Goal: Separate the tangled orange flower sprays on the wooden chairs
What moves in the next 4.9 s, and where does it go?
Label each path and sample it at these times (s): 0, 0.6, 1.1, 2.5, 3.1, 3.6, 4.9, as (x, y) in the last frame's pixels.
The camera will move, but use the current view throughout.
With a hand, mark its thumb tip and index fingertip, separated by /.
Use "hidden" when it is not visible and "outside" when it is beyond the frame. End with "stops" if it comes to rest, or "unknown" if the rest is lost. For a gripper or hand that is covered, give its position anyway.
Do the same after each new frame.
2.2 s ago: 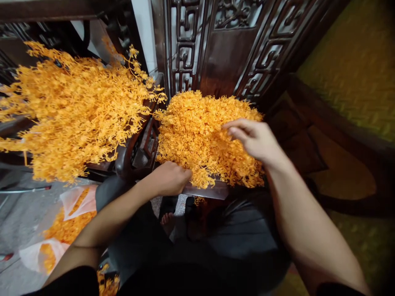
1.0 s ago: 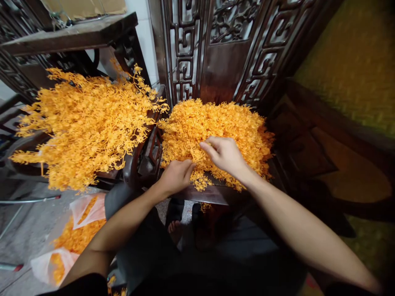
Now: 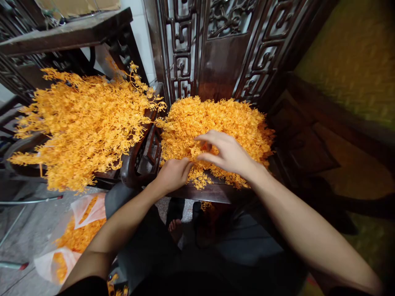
orange flower spray: (199, 169) (202, 169) (201, 168) (200, 165) (203, 165) (206, 167) (199, 148)
left hand: (192, 164)/(188, 170) (195, 168)/(191, 174) (197, 161)/(188, 173) (194, 160)/(192, 171) (196, 164)/(193, 173) (201, 164)/(191, 176) (191, 147)/(193, 163)
right hand: (198, 153)/(193, 139) (201, 160)/(195, 164) (203, 153)/(201, 151) (226, 135)/(227, 135) (218, 135)/(211, 132) (196, 160)/(202, 163) (207, 138)/(198, 140)

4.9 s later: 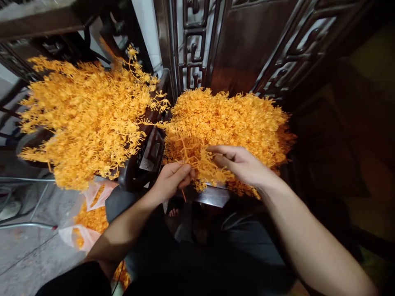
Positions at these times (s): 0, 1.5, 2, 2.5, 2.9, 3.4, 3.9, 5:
orange flower spray: (201, 164) (190, 181) (193, 173) (191, 172) (198, 174) (190, 173) (196, 177) (192, 186)
left hand: (190, 165)/(192, 179) (180, 170)/(183, 178) (185, 162)/(189, 173) (184, 158)/(184, 169) (192, 161)/(190, 171) (188, 161)/(183, 170) (192, 168)/(186, 177) (186, 174)/(187, 185)
right hand: (211, 156)/(201, 153) (217, 166)/(225, 172) (199, 158)/(212, 163) (248, 141)/(254, 146) (221, 142)/(222, 142) (243, 140)/(246, 141) (237, 144)/(238, 146) (252, 139)/(253, 130)

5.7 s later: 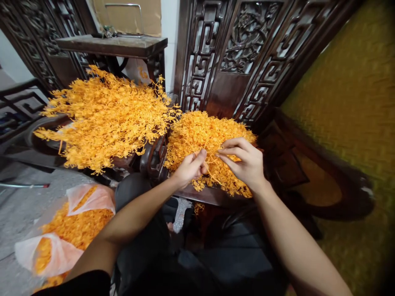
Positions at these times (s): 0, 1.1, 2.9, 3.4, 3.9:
orange flower spray: (211, 160) (204, 164) (136, 129) hidden hidden
left hand: (208, 149)/(205, 162) (203, 169)/(198, 149) (144, 126)/(144, 119) (132, 90)/(135, 94) (142, 127)/(137, 100)
right hand: (220, 156)/(219, 154) (197, 164)/(191, 165) unknown

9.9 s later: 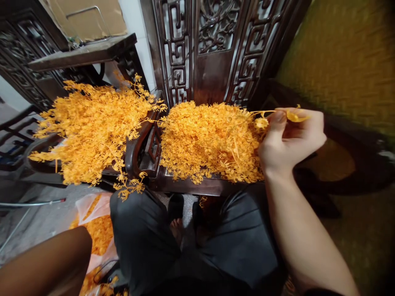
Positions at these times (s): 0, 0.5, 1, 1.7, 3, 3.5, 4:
orange flower spray: (250, 136) (250, 128) (217, 141) (200, 147) (196, 154) (195, 153) (190, 159)
right hand: (279, 115)/(277, 114) (291, 97)/(288, 103) (245, 113)/(251, 104) (208, 135)/(208, 140) (204, 146)/(202, 143) (219, 142)/(208, 137) (198, 147)/(196, 153)

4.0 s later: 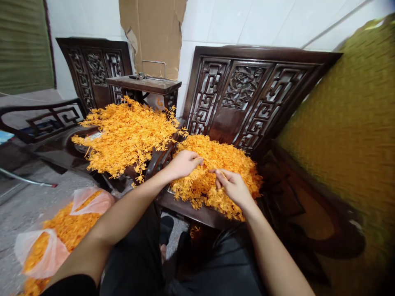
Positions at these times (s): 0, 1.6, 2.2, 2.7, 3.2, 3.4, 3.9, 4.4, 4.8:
orange flower spray: (204, 179) (209, 179) (204, 182) (204, 184) (206, 188) (209, 190) (209, 186) (212, 189) (208, 183)
right hand: (213, 172)/(208, 177) (212, 166)/(213, 177) (206, 175)/(202, 172) (202, 177)/(200, 175) (199, 180)/(199, 181) (199, 185)/(199, 186) (203, 184)/(199, 184) (207, 182)/(204, 182) (215, 183)/(210, 176)

